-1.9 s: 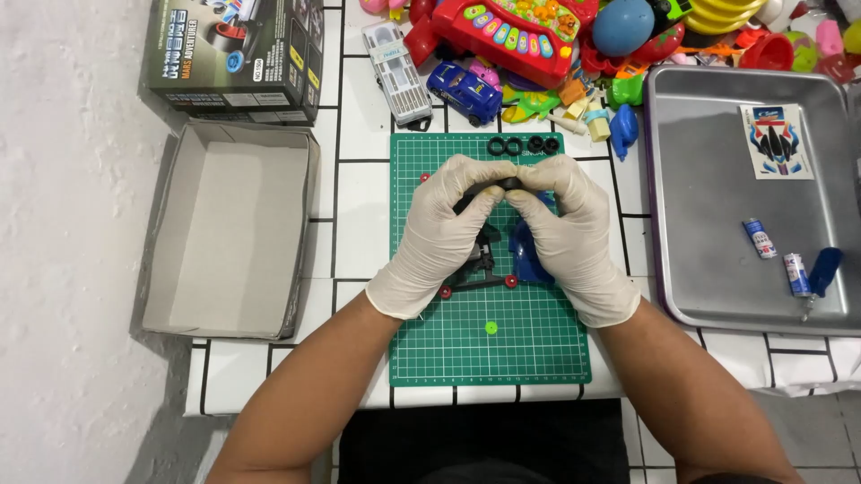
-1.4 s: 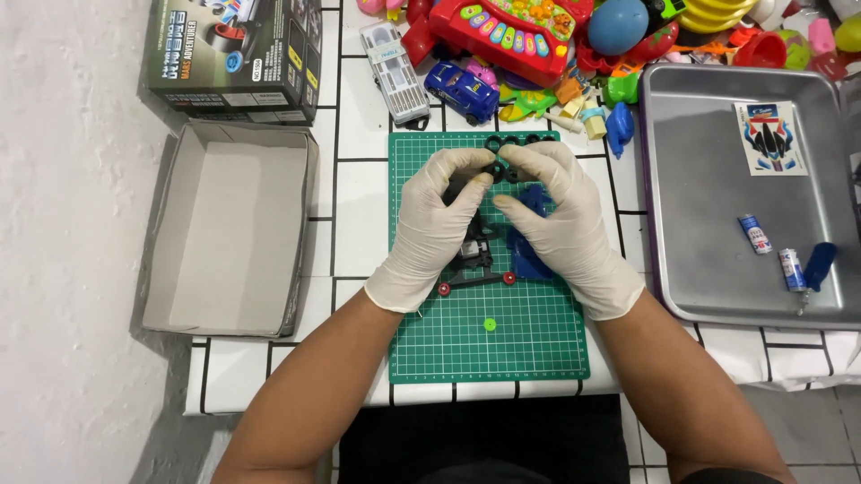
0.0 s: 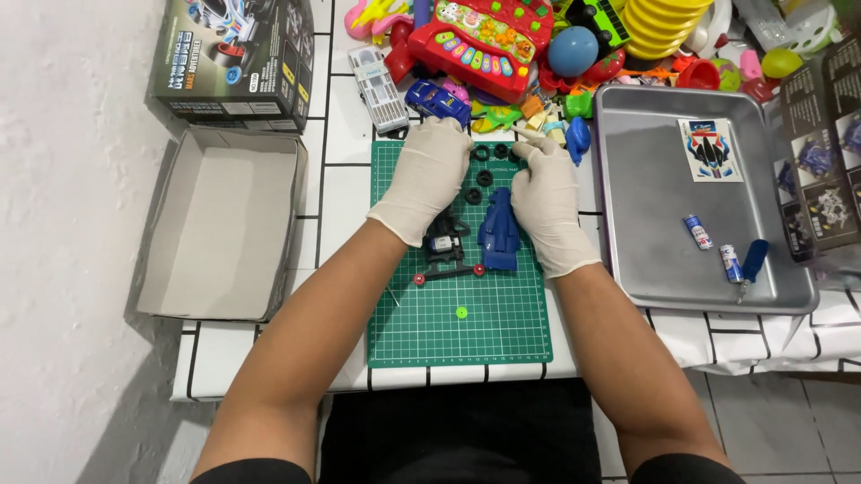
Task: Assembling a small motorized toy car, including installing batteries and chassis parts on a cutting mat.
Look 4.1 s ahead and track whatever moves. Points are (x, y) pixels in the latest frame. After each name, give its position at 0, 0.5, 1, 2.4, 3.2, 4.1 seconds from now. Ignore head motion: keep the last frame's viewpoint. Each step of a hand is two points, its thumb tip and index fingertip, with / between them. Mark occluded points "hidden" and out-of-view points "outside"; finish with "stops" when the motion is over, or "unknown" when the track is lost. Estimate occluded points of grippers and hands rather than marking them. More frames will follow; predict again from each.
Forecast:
black toy tire: hidden hidden (452, 155) (459, 173) stops
black wheel hub: (514, 155) (521, 164) (480, 157) (467, 169) stops
left hand: (466, 149)/(468, 155) (462, 151)/(463, 154) (450, 157)/(448, 127) (463, 179)/(464, 151) (465, 179)/(469, 157) (464, 170)/(464, 157)
right hand: (529, 169)/(514, 150) (515, 169)/(516, 153) (478, 165)/(479, 137) (464, 180)/(470, 149) (468, 185)/(477, 162) (459, 182)/(466, 154)

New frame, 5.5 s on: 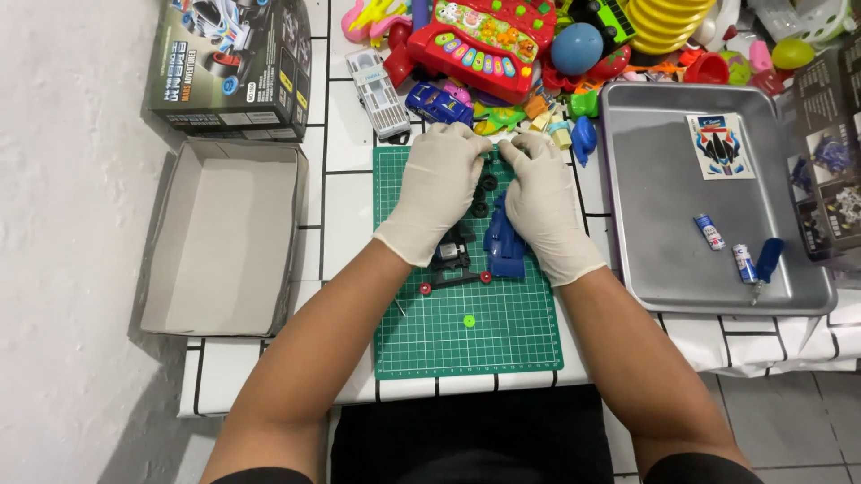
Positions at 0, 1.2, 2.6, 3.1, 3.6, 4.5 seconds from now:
black toy tire: (487, 155) (465, 165) (472, 173) stops
left hand: (480, 159)/(493, 152) (461, 168)/(469, 143) (470, 180)/(471, 153) (473, 179)/(477, 159) (472, 177)/(474, 160) (469, 176)/(465, 155)
right hand: (524, 175)/(500, 145) (478, 180)/(486, 155) (469, 187)/(483, 157) (474, 188)/(486, 167) (477, 188)/(488, 174) (476, 179)/(483, 153)

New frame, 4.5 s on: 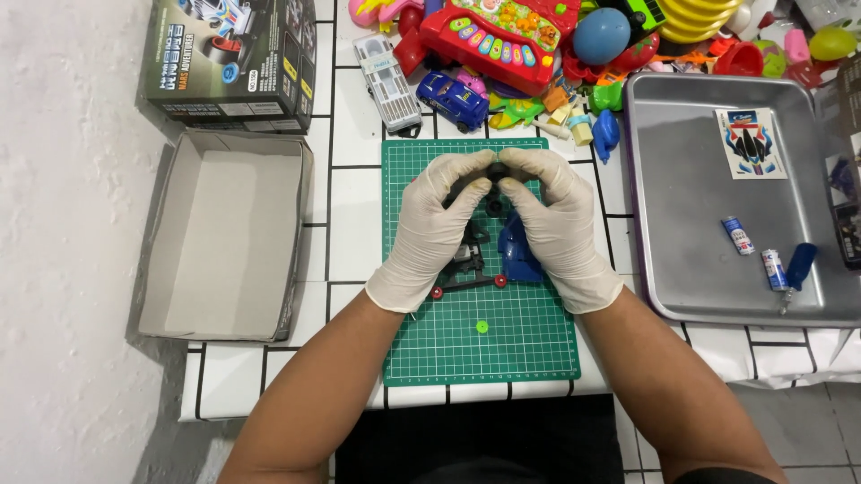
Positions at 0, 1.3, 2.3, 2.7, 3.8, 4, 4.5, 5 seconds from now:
thin metal axle: hidden hidden hidden hidden (464, 187) (488, 191) (471, 203) (469, 203)
black toy tire: (496, 172) (541, 154) (528, 162) (528, 162) (516, 170) (506, 175) (496, 192) (493, 195)
left hand: (490, 176)/(487, 154) (445, 166)/(450, 160) (414, 221)/(410, 230) (419, 220)/(414, 227) (461, 187)/(466, 166) (469, 196)/(482, 187) (465, 199)/(474, 202) (461, 198)/(471, 202)
right hand: (497, 179)/(506, 151) (545, 159)/(548, 141) (531, 170)/(531, 161) (528, 171)/(530, 160) (507, 181)/(516, 149) (497, 186)/(507, 152) (484, 206)/(494, 169) (482, 210)/(490, 174)

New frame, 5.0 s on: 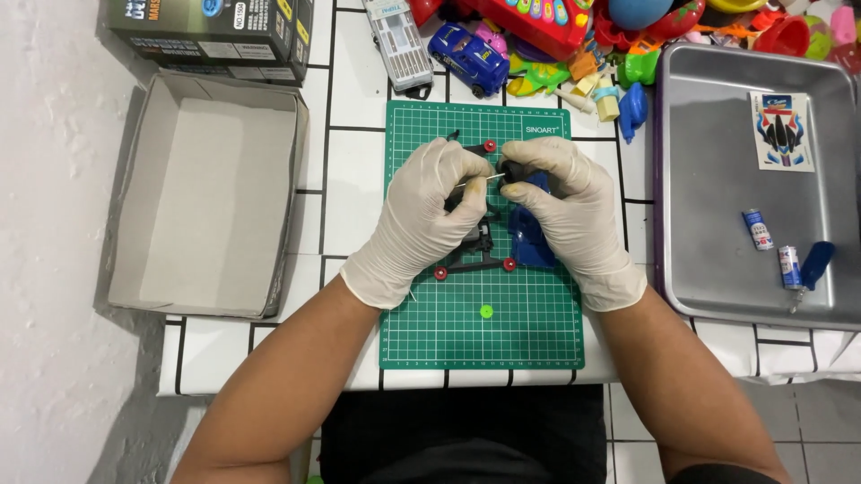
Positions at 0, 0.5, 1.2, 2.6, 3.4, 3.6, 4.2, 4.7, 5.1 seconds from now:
black toy car chassis with red rollers: (472, 234) (472, 234) (472, 234) (457, 221) (435, 260) (433, 271) (443, 263) (460, 259) (461, 255)
thin metal axle: (486, 179) (489, 181) (500, 188) hidden hidden (578, 124) (530, 230) (500, 298) (499, 291)
black toy tire: (511, 171) (515, 170) (513, 181) (587, 129) (599, 126) (616, 130) (572, 309) (523, 321) (519, 316)
left hand: (476, 172)/(488, 177) (483, 176)/(492, 185) (492, 183)/(497, 196) (447, 199)/(461, 179) (426, 258)/(397, 217) (428, 282)/(389, 235) (432, 277)/(402, 241) (468, 292)/(453, 218) (469, 290)/(452, 217)
right hand: (498, 186)/(510, 146) (498, 186)/(504, 148) (492, 202)/(502, 162) (572, 131)/(592, 103) (583, 133)/(601, 107) (602, 135)/(622, 102) (554, 322)/(572, 287) (510, 328)/(526, 313) (506, 323)/(523, 310)

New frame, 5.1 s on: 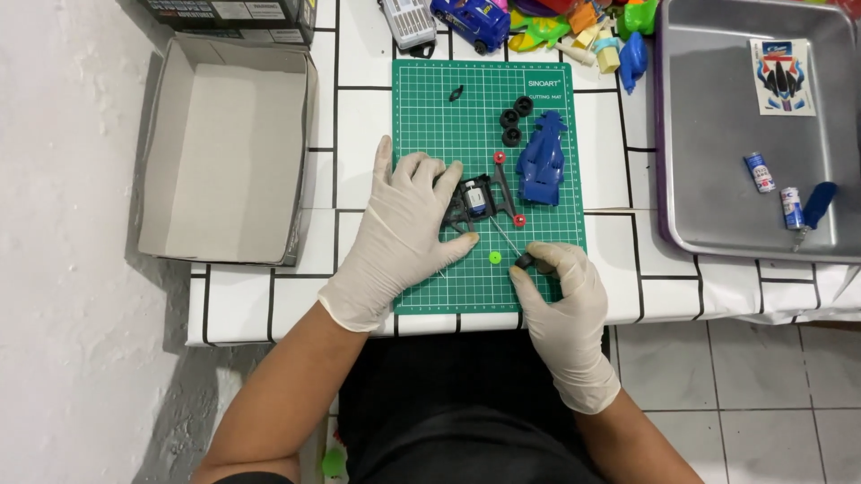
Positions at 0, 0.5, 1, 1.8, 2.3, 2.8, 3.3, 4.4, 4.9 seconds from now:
black toy car chassis with red rollers: (467, 200) (467, 202) (470, 203) (471, 202) (471, 202) (479, 201) (485, 197) (492, 201) (494, 203)
small green gear: (495, 257) (495, 257) (495, 257) (485, 199) (478, 161) (477, 171) (482, 171) (491, 176) (494, 179)
thin metal axle: (504, 237) (498, 232) (497, 233) (494, 229) (491, 226) (490, 215) (493, 208) stops
black toy tire: (525, 259) (514, 258) (507, 258) (505, 256) (499, 258) (502, 246) stops
left hand: (475, 239)/(457, 168) (475, 238)/(458, 169) (473, 238)/(458, 168) (501, 262)/(482, 255) (474, 155)/(472, 165) (479, 167)/(475, 176) (485, 169)/(483, 180) (493, 175)/(488, 183) (493, 177)/(492, 184)
right hand: (512, 268)/(529, 252) (502, 267)/(519, 250) (507, 261)/(508, 244) (511, 261)/(506, 243) (504, 260)/(501, 247) (507, 244)/(504, 234) (508, 234)/(504, 224) stops

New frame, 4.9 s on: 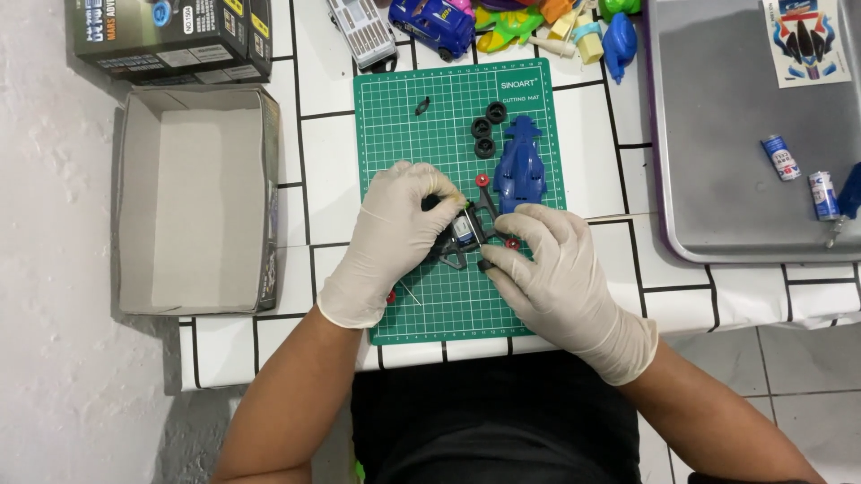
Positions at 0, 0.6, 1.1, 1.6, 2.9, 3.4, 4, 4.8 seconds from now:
black toy car chassis with red rollers: (455, 235) (451, 251) (452, 255) (451, 253) (435, 270) (413, 179) (413, 128) (429, 125)
thin metal axle: (474, 231) (478, 240) (483, 245) (480, 240) (473, 238) (448, 111) (429, 85) (440, 93)
black toy tire: (484, 265) (493, 272) (501, 275) (496, 273) (494, 265) (500, 127) (479, 80) (488, 90)
left hand: (460, 200)/(460, 208) (464, 213)/(458, 220) (465, 210)/(460, 221) (461, 214)/(459, 223) (455, 216)/(460, 212) (413, 102)/(405, 76) (404, 84)/(397, 67) (409, 96)/(405, 78)
right hand: (490, 260)/(485, 249) (508, 267)/(498, 257) (512, 275)/(504, 259) (510, 274)/(499, 260) (503, 265)/(492, 250) (499, 118)/(481, 85) (474, 81)/(469, 51) (484, 87)/(479, 61)

